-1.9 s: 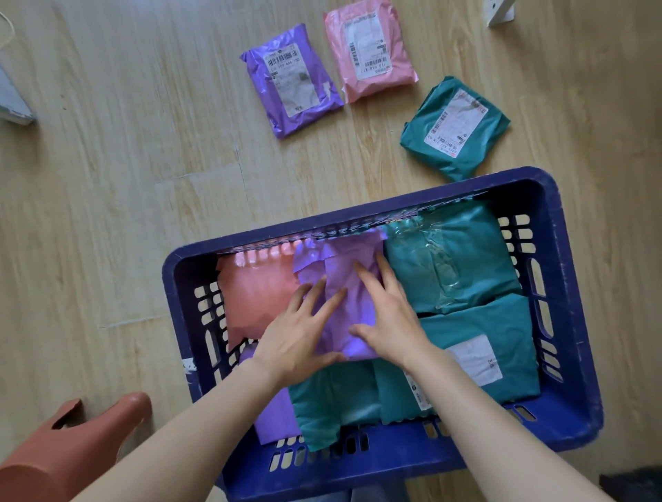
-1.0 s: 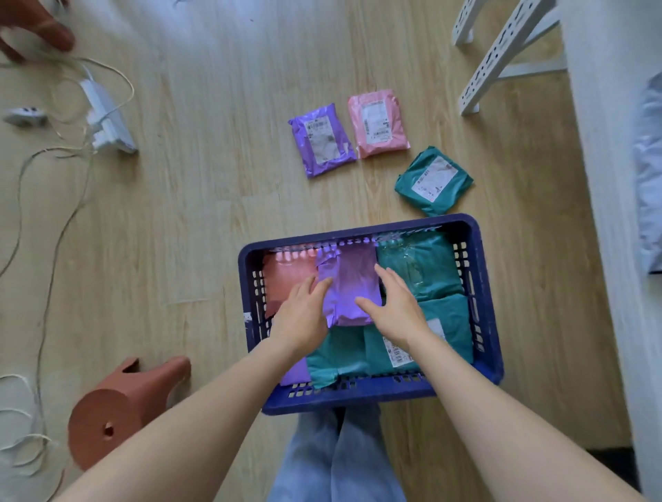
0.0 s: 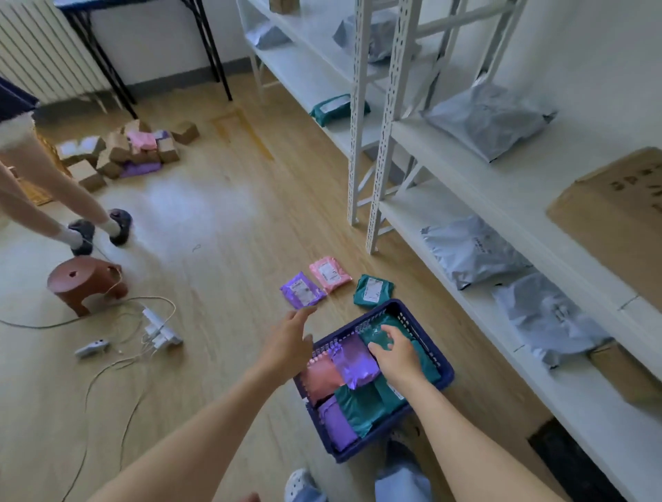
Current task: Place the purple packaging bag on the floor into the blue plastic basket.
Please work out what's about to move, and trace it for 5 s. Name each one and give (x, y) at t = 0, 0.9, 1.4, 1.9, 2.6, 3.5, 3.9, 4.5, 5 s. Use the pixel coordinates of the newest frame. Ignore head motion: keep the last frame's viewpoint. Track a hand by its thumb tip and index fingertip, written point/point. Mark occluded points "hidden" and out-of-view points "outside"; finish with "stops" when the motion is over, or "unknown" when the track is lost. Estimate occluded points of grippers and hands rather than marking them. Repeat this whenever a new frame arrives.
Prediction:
purple packaging bag with white label: (302, 291) (302, 291) (302, 291) (302, 291) (302, 291) (303, 289) (301, 294) (302, 281) (324, 278)
left hand: (308, 331)/(314, 301) (290, 293)/(290, 269) (255, 242)/(260, 227) (236, 202)/(241, 195) (276, 212)/(277, 210) (289, 279)/(294, 271) (292, 286)/(293, 281) (294, 271)/(297, 264) (319, 260)/(328, 255)
right hand: (370, 342)/(379, 325) (372, 289)/(384, 269) (337, 260)/(349, 250) (287, 244)/(306, 243) (308, 245)/(320, 246) (299, 296)/(309, 296) (297, 301)/(311, 303) (301, 282)/(315, 290) (310, 285)/(333, 293)

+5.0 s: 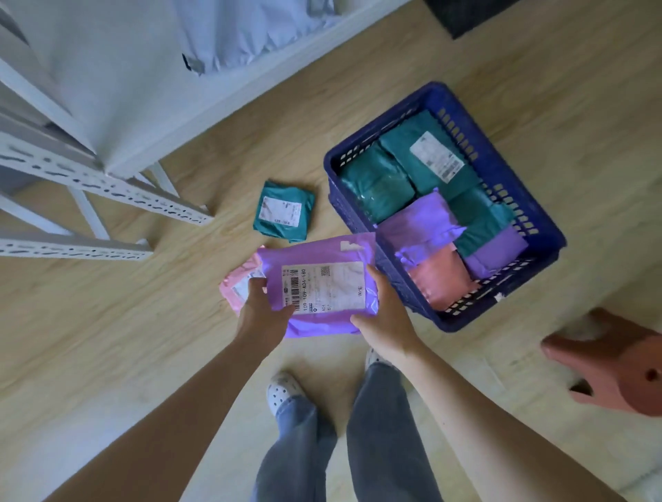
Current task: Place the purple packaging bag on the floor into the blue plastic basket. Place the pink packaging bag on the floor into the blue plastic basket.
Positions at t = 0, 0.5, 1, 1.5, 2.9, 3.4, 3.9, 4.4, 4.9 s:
purple packaging bag with white label: (319, 287) (440, 271) (460, 258) (449, 270) (442, 268) stops
pink packaging bag with white label: (241, 287) (241, 287) (241, 287) (241, 287) (241, 287) (241, 287) (241, 287) (253, 284) (252, 270)
left hand: (289, 303)/(274, 283) (403, 262)/(405, 236) (438, 230)/(441, 217) (429, 249)/(431, 235) (438, 230)/(457, 190) (266, 303)/(272, 260) (217, 324)/(210, 296) (231, 301)/(220, 290) (229, 288)/(223, 272)
right hand: (358, 316)/(365, 265) (482, 317)/(493, 270) (472, 290)/(485, 272) (461, 287)/(478, 272) (490, 287)/(515, 241) (346, 316)/(358, 268) (269, 312)/(267, 279) (274, 285)/(266, 258) (272, 277)/(265, 251)

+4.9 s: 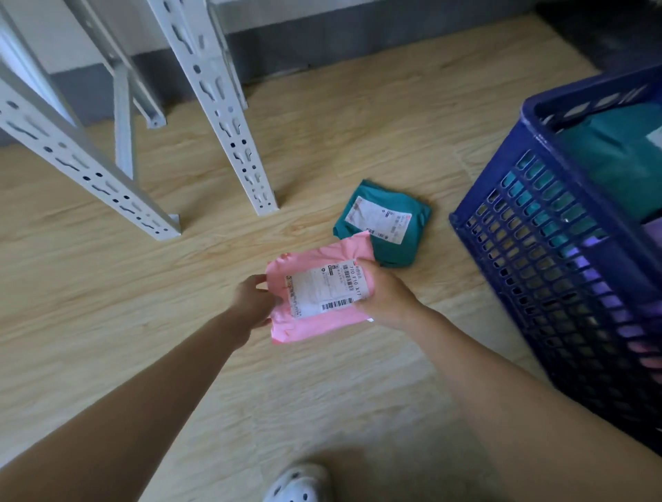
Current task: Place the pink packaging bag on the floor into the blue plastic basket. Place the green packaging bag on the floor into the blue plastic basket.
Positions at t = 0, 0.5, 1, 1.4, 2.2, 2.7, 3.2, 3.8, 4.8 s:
pink packaging bag with white label: (321, 288) (468, 132) outside outside outside outside outside stops
small green packaging bag: (382, 223) (382, 223) (382, 223) (382, 223) (382, 223) (382, 223) (382, 223) (382, 223) (386, 196)
left hand: (277, 304)/(273, 278) (405, 145)/(395, 94) outside outside outside outside (642, 87)/outside (383, 176)/(401, 153) (345, 189)/(363, 175)
right hand: (355, 305)/(351, 262) (524, 174)/(520, 118) outside outside outside outside outside (458, 180)/(457, 143) (412, 211)/(418, 194)

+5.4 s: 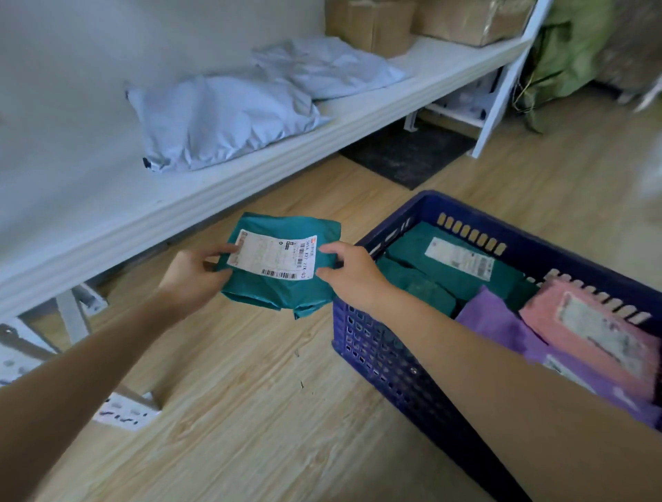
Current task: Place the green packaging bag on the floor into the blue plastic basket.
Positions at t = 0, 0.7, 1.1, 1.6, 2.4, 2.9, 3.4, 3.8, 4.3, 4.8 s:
pink packaging bag with white label: (598, 333) (598, 333) (598, 333) (598, 333) (593, 330) (575, 314) (550, 309) (543, 306) (546, 302) (546, 302)
small green packaging bag: (280, 261) (469, 257) (450, 251) (443, 252) stops
left hand: (225, 270)/(240, 245) (407, 251)/(427, 237) (397, 248)/(408, 234) (455, 265)/(455, 242) (486, 280)/(485, 255) (482, 281)/(481, 258) (493, 272)/(490, 258) (490, 288)/(494, 272) (489, 280)/(495, 273) (470, 292)/(488, 287)
right hand: (317, 268)/(319, 245) (504, 280)/(499, 261) (479, 273)/(472, 256) (455, 273)/(467, 249) (534, 300)/(557, 318) (510, 281)/(513, 289) (509, 291)/(510, 277) (492, 294)/(494, 275) (496, 306)/(492, 304) (493, 309)/(489, 296)

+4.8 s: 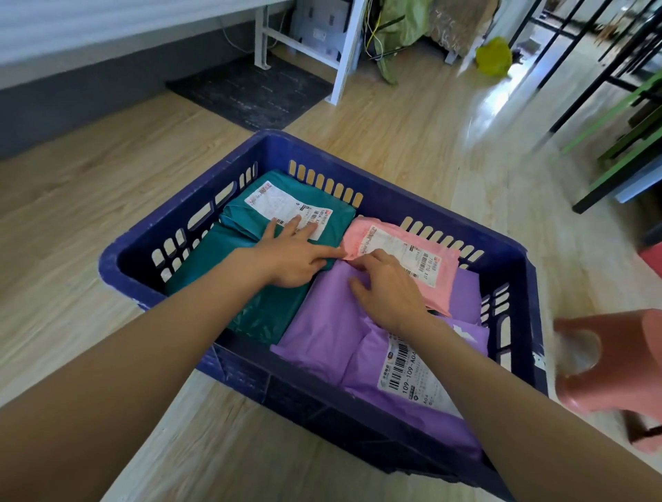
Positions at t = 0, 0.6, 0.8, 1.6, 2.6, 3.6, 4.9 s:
plain purple packaging bag: (323, 321) (330, 317) (330, 310) (335, 324) (352, 339) (399, 336) (399, 336)
purple packaging bag with white label: (414, 378) (414, 378) (414, 378) (414, 378) (430, 380) (433, 340) (436, 383)
left hand: (328, 257)/(347, 247) (327, 257)/(342, 245) (322, 254)/(338, 239) (350, 280)/(356, 254) (354, 346)/(394, 294) (419, 313)/(423, 283) (398, 367)/(412, 324)
right hand: (353, 273)/(349, 257) (356, 262)/(363, 272) (342, 248)/(347, 244) (364, 266)/(361, 259) (393, 362)/(407, 322) (443, 304)/(497, 236) (412, 305)/(410, 267)

